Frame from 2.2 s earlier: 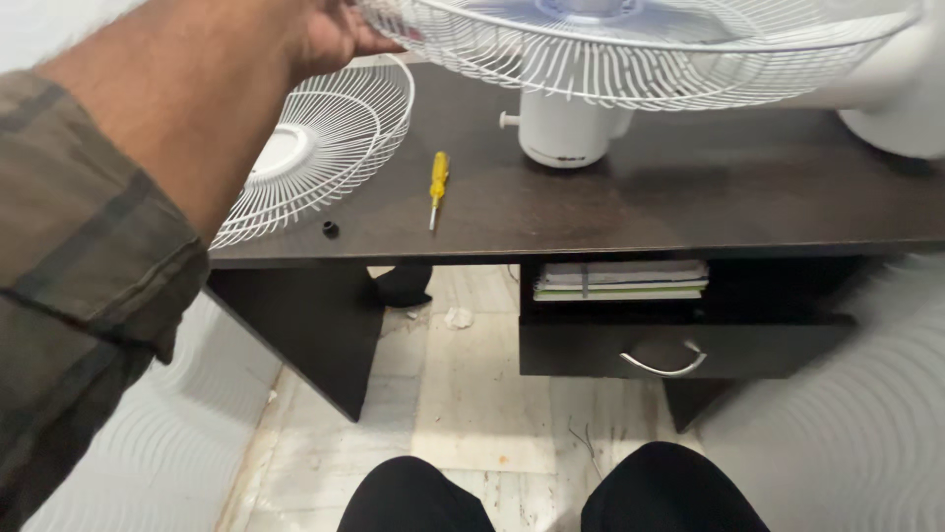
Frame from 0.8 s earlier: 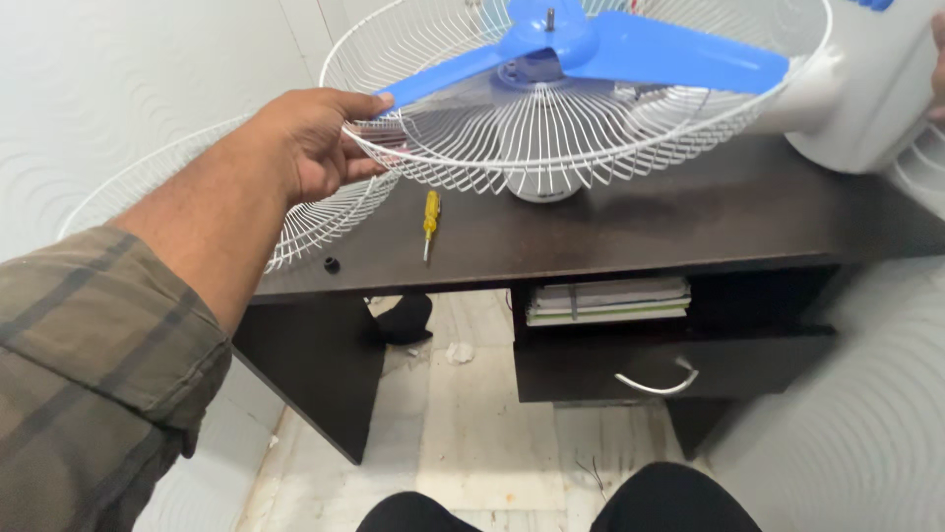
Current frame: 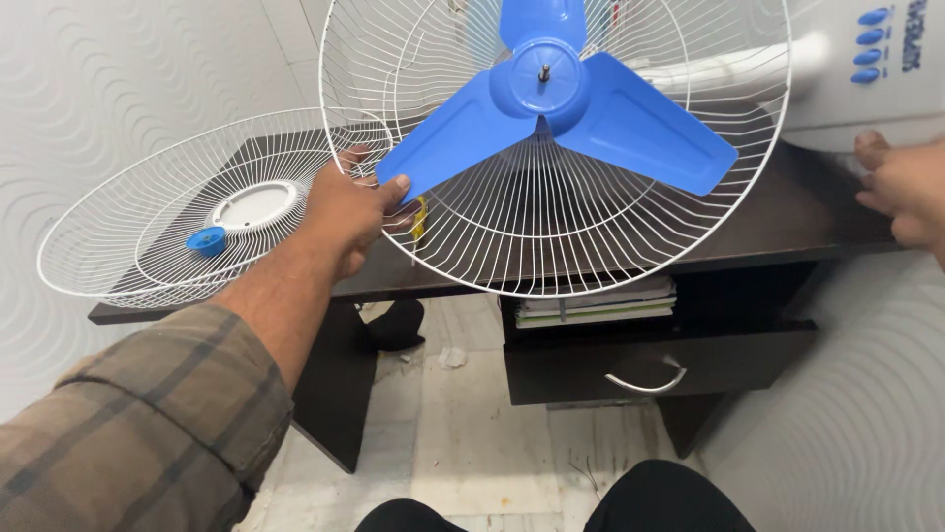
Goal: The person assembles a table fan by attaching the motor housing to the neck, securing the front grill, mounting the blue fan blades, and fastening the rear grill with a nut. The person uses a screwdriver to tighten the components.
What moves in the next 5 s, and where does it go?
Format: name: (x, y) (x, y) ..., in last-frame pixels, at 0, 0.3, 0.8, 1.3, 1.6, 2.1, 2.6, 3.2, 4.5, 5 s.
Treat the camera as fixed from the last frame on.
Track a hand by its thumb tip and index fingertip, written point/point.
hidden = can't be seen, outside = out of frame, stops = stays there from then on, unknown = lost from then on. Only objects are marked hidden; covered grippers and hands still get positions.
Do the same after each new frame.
blue plastic cap nut: (207, 241) (207, 241) (207, 241) (207, 241) (207, 241) (207, 241) (207, 241) (223, 238) (245, 161) (468, 100)
left hand: (402, 183)/(366, 149) (407, 182)/(382, 159) (405, 181)/(374, 162) (347, 132)/(295, 115) (285, 122)/(254, 109) (187, 164)/(175, 155) (175, 223)/(165, 205) (240, 248)/(246, 234) (270, 185)/(266, 171) (465, 130)/(474, 109)
right hand: (850, 139)/(861, 153) (860, 168)/(868, 181) (841, 176)/(840, 180) (858, 10)/(884, 17) outside (597, 2)/(617, 12) (451, 47)/(475, 49) (391, 164)/(412, 149) (405, 179)/(417, 156) (470, 149)/(484, 86)

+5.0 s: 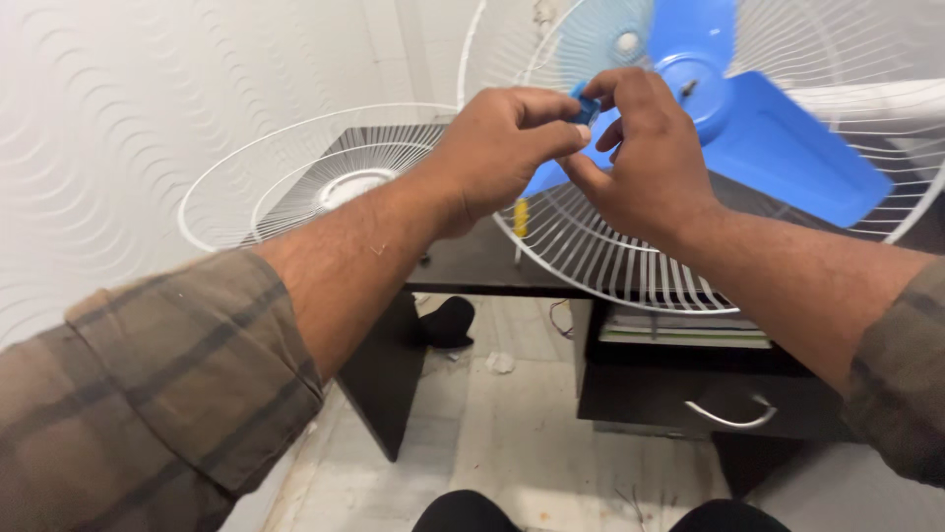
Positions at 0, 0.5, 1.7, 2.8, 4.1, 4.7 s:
white table fan with blue blades: (709, 118) (709, 118) (646, 131) stops
blue plastic cap nut: (585, 105) (668, 102) (657, 90) (660, 89) (652, 87) (651, 87)
left hand: (578, 134)/(580, 115) (623, 149)/(622, 104) (518, 201)/(503, 133) (516, 203)/(501, 134) (486, 192)/(486, 131) (487, 192)/(486, 132)
right hand: (568, 154)/(594, 93) (662, 124)/(686, 78) (663, 103)/(651, 66) (665, 107)/(667, 59) (655, 101)/(664, 65) (655, 106)/(651, 65)

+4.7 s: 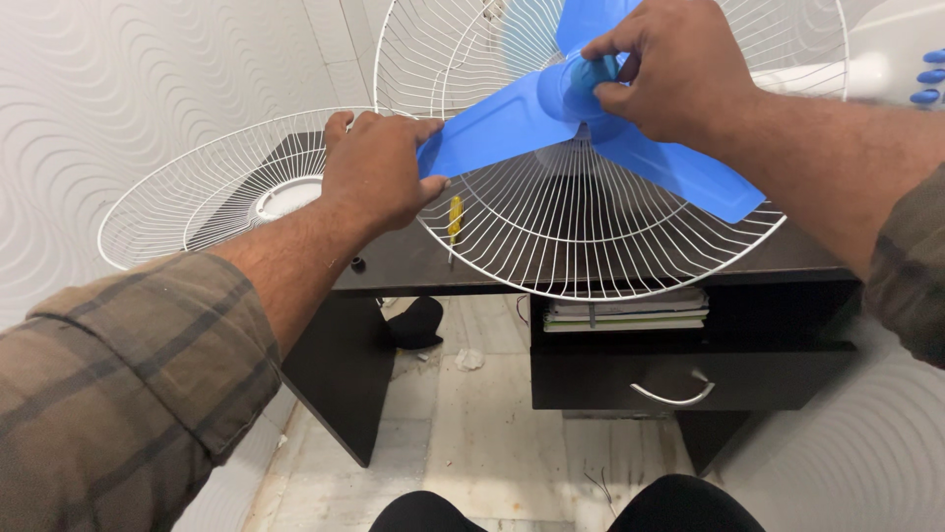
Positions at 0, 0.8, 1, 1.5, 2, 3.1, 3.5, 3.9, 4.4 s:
left hand: (444, 187)/(439, 127) (446, 186)/(440, 126) (446, 188)/(439, 129) (445, 189)/(440, 130) (445, 188)/(438, 130) (445, 188)/(437, 131) (446, 188)/(438, 133) (449, 187)/(440, 141) (447, 191)/(439, 146)
right hand: (601, 92)/(593, 51) (600, 90)/(600, 48) (602, 96)/(600, 35) (598, 92)/(599, 48) (602, 95)/(601, 33) (595, 93)/(621, 34) (591, 87)/(600, 50) (576, 142)/(599, 33) (588, 160)/(586, 55)

